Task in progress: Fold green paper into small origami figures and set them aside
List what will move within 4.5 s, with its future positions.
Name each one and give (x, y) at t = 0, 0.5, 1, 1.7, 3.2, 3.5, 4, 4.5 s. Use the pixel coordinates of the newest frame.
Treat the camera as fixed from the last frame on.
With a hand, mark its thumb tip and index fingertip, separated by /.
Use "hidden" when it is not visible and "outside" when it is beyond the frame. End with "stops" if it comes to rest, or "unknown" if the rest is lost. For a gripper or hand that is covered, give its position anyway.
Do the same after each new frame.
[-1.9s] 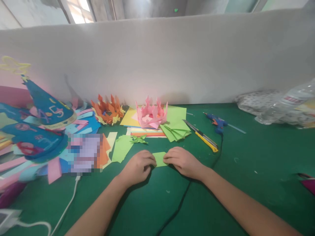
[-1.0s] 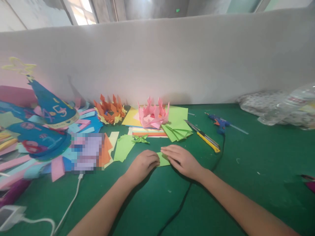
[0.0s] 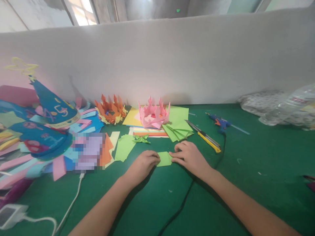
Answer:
left hand: (159, 161)/(162, 164) (159, 164)/(164, 164) (162, 164)/(162, 165) (159, 161)/(159, 163) (159, 158)/(153, 162) (158, 158)/(152, 161) (155, 157)/(156, 159) (156, 158)/(160, 158)
right hand: (170, 159)/(170, 157) (171, 154)/(173, 155) (167, 163)/(164, 162) (167, 158)/(168, 162) (168, 157)/(168, 160) (167, 158)/(169, 160) (170, 157)/(169, 156) (170, 158)/(164, 152)

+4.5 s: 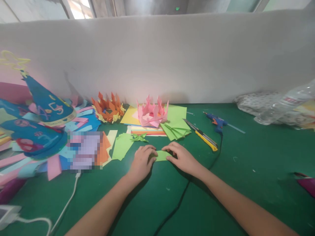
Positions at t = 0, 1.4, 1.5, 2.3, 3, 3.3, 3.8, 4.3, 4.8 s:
left hand: (154, 157)/(157, 157) (157, 160)/(159, 160) (158, 160)/(160, 160) (157, 159)/(159, 161) (158, 159)/(159, 164) (157, 158)/(161, 162) (157, 158)/(160, 163) (154, 162)/(158, 162) (156, 159)/(158, 159)
right hand: (168, 156)/(162, 151) (166, 158)/(163, 157) (166, 157)/(164, 157) (165, 159)/(165, 159) (170, 159)/(166, 159) (173, 156)/(167, 158) (169, 156)/(169, 160) (165, 159)/(159, 160) (166, 160)/(163, 158)

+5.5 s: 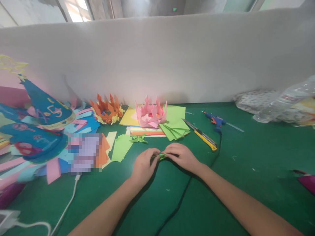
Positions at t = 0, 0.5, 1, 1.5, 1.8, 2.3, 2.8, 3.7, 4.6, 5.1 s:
left hand: (158, 157)/(160, 154) (160, 153)/(158, 153) (164, 158)/(158, 157) (161, 152)/(159, 156) (162, 152)/(159, 158) (162, 154)/(158, 158) (162, 153)/(159, 158) (164, 157)/(160, 158) (161, 153)/(156, 155) (160, 154)/(156, 153)
right hand: (165, 154)/(161, 155) (164, 158)/(160, 145) (165, 155)/(162, 151) (163, 155)/(160, 154) (162, 156)/(159, 154) (162, 156)/(160, 156) (163, 156)/(157, 156) (163, 156)/(161, 156) (163, 158)/(162, 160) (163, 160)/(160, 161)

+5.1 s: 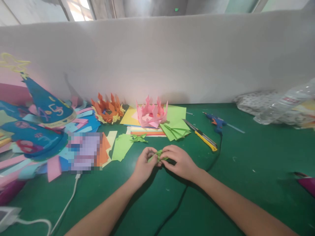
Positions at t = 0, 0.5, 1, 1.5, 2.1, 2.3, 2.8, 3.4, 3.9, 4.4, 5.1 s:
left hand: (161, 153)/(156, 153) (162, 160)/(157, 154) (162, 156)/(155, 152) (160, 158)/(156, 153) (159, 153)/(156, 148) (158, 151)/(158, 149) (159, 155)/(158, 154) (158, 157)/(158, 156) (161, 155)/(158, 153) (163, 157)/(161, 155) (161, 154)/(158, 154)
right hand: (163, 159)/(160, 161) (162, 159)/(161, 160) (164, 154)/(162, 151) (164, 155)/(162, 157) (161, 159)/(156, 156) (162, 160)/(155, 156) (161, 156)/(161, 158) (161, 158)/(160, 160) (164, 157)/(160, 155) (162, 157)/(164, 159) (161, 158)/(160, 161)

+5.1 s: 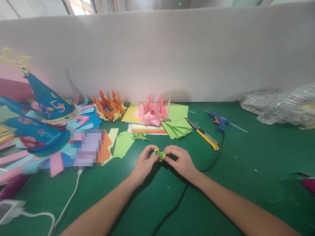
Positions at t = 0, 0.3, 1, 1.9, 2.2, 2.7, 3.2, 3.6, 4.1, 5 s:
left hand: (162, 152)/(159, 152) (162, 154)/(158, 153) (164, 155)/(160, 154) (164, 155)/(159, 154) (167, 157)/(161, 154) (165, 154)/(160, 152) (162, 158)/(159, 153) (160, 160)/(161, 156) (161, 155)/(158, 152) (164, 157)/(160, 154)
right hand: (162, 155)/(162, 158) (163, 156)/(160, 157) (163, 158)/(165, 159) (163, 156)/(168, 159) (164, 156)/(170, 160) (166, 151)/(168, 154) (165, 152)/(167, 154) (165, 155)/(164, 156) stops

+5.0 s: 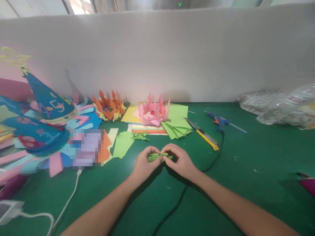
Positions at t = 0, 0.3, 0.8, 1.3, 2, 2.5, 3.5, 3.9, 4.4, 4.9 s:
left hand: (163, 157)/(160, 154) (165, 157)/(161, 155) (163, 154)/(160, 154) (161, 156)/(158, 154) (162, 153)/(153, 143) (160, 151)/(151, 148) (164, 153)/(162, 153) (161, 150)/(159, 155) (162, 152)/(159, 156) (164, 153)/(160, 157)
right hand: (166, 156)/(162, 156) (166, 155)/(165, 157) (167, 155)/(164, 155) (162, 155)/(163, 158) (165, 151)/(165, 155) (160, 158)/(165, 163) (167, 154)/(164, 151) (165, 154)/(162, 153) (165, 156)/(161, 156) (165, 156)/(161, 156)

